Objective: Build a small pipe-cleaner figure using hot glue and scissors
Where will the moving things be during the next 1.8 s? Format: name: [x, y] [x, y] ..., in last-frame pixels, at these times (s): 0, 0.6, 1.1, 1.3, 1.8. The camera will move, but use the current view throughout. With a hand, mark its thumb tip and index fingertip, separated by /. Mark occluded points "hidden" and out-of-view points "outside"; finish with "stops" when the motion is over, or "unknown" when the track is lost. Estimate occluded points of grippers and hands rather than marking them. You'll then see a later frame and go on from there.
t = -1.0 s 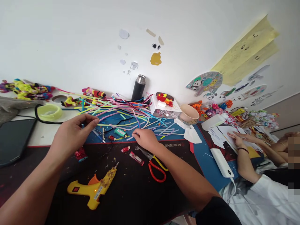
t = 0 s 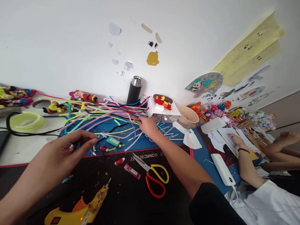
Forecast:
long yellow pipe cleaner: hidden hidden [160, 116] [176, 112] [154, 104]
lavender pipe cleaner: hidden hidden [172, 142] [168, 134] hidden
left hand: [98, 138]/[95, 142] [132, 122]/[135, 120] [129, 117]/[130, 118] [131, 119]/[134, 116] [153, 147]/[154, 132]
right hand: [139, 121]/[138, 121] [139, 121]/[139, 120] [171, 127]/[172, 129] [177, 125]/[176, 127] [159, 121]/[159, 123]

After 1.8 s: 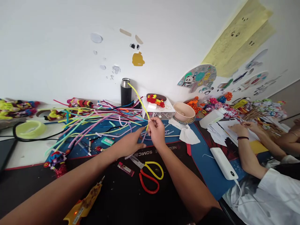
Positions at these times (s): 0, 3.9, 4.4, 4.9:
yellow hot glue gun: [85, 204] hidden hidden [12, 181]
long yellow pipe cleaner: [142, 103] [125, 148] [125, 148] [113, 155]
right hand: [148, 118]/[150, 121] [123, 161]/[127, 168] [124, 161]/[128, 168] [120, 164]/[124, 170]

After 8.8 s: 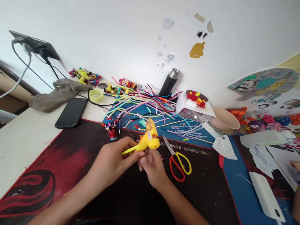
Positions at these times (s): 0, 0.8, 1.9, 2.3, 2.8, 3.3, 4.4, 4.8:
yellow hot glue gun: [149, 139] [170, 128] [172, 122] [168, 125] stops
long yellow pipe cleaner: [131, 150] [122, 142] [146, 151] [144, 148] stops
left hand: [144, 151]/[138, 153] [147, 109]/[143, 117] [157, 121]/[151, 124] [153, 118]/[145, 121] [154, 119]/[145, 121] stops
right hand: [140, 157]/[134, 151] [163, 131]/[156, 127] [170, 124]/[159, 124] [168, 127]/[157, 135] [168, 127]/[155, 137] [166, 127]/[155, 138] [167, 126]/[157, 139] [166, 126]/[158, 139]

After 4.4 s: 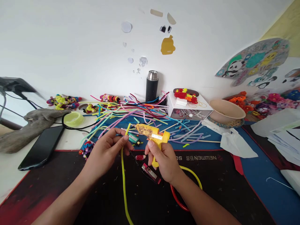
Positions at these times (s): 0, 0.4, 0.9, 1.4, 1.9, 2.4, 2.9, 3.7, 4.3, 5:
yellow hot glue gun: [156, 136] [156, 136] [154, 136] [154, 138] [152, 139] [150, 140] [150, 140] [211, 157] [206, 161] [204, 165]
long yellow pipe cleaner: [124, 175] [124, 175] [124, 176] [123, 176] [123, 176] [123, 176] [123, 176] [122, 174] [123, 177] [123, 181]
right hand: [148, 138]/[145, 156] [147, 138]/[145, 157] [146, 139]/[146, 158] [144, 141]/[146, 162] [144, 142]/[147, 165] [142, 143]/[144, 162] [144, 145]/[137, 155] [213, 144]/[191, 148] [214, 156]/[197, 150] [198, 156]/[186, 160]

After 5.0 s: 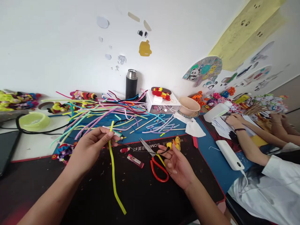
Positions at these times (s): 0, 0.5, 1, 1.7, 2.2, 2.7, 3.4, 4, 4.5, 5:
long yellow pipe cleaner: [113, 169] [115, 172] [121, 181] [137, 148] [144, 152] [143, 157] [135, 170] stops
small red pipe-cleaner figure: [125, 150] [125, 150] [125, 150] [125, 150] [127, 150] [123, 147] [121, 136] [113, 135] [114, 136] [115, 136]
left hand: [118, 130]/[114, 136] [120, 135]/[115, 139] [127, 144]/[122, 145] [121, 138]/[120, 139] [127, 148]/[127, 147] [125, 148]/[123, 146] [123, 137]/[120, 137] [117, 132]/[115, 131] [118, 134]/[118, 132] [118, 133]/[118, 133]
right hand: [170, 140]/[162, 145] [163, 148]/[160, 158] [125, 145]/[124, 151] [134, 122]/[135, 130] [141, 123]/[142, 132] [139, 124]/[139, 133] [126, 135]/[129, 143] [120, 142]/[127, 149] stops

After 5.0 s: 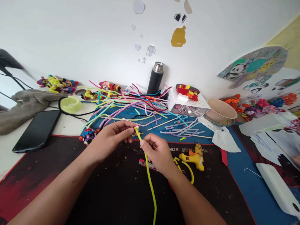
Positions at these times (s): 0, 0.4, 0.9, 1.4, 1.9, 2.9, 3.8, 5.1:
long yellow pipe cleaner: [150, 175] [149, 175] [148, 176] [148, 176] [145, 177] [159, 168] [167, 172] [165, 172]
small red pipe-cleaner figure: [135, 131] [134, 131] [135, 132] [135, 132] [136, 132] [124, 130] [132, 134] [134, 139]
left hand: [138, 128]/[137, 128] [138, 127]/[136, 131] [137, 127]/[135, 132] [137, 127]/[134, 130] [137, 127]/[134, 130] [126, 126]/[127, 124] [135, 131]/[134, 129] [137, 136]/[137, 135]
right hand: [139, 141]/[144, 149] [138, 142]/[143, 149] [138, 143]/[142, 149] [138, 141]/[140, 147] [135, 141]/[137, 143] [131, 133]/[137, 138] [138, 134]/[140, 136] [135, 136]/[139, 139]

